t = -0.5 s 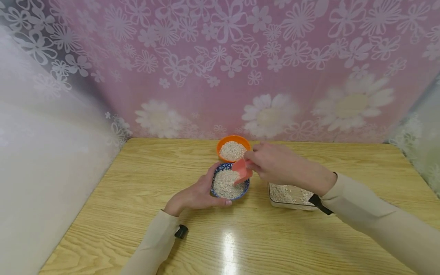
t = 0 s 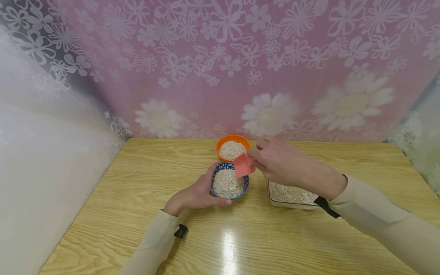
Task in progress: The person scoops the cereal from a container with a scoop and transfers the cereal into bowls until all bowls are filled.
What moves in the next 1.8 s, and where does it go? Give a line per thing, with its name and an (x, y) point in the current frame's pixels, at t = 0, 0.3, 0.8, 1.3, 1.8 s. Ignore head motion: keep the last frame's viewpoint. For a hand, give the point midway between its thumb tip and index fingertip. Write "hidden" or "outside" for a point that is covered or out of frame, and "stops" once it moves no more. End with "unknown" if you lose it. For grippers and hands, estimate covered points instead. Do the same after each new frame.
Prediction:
pink plastic scoop: (243, 165) (246, 166) (258, 166) (293, 174) (308, 182)
right hand: (257, 163) (258, 163) (276, 166) (311, 176) (326, 181)

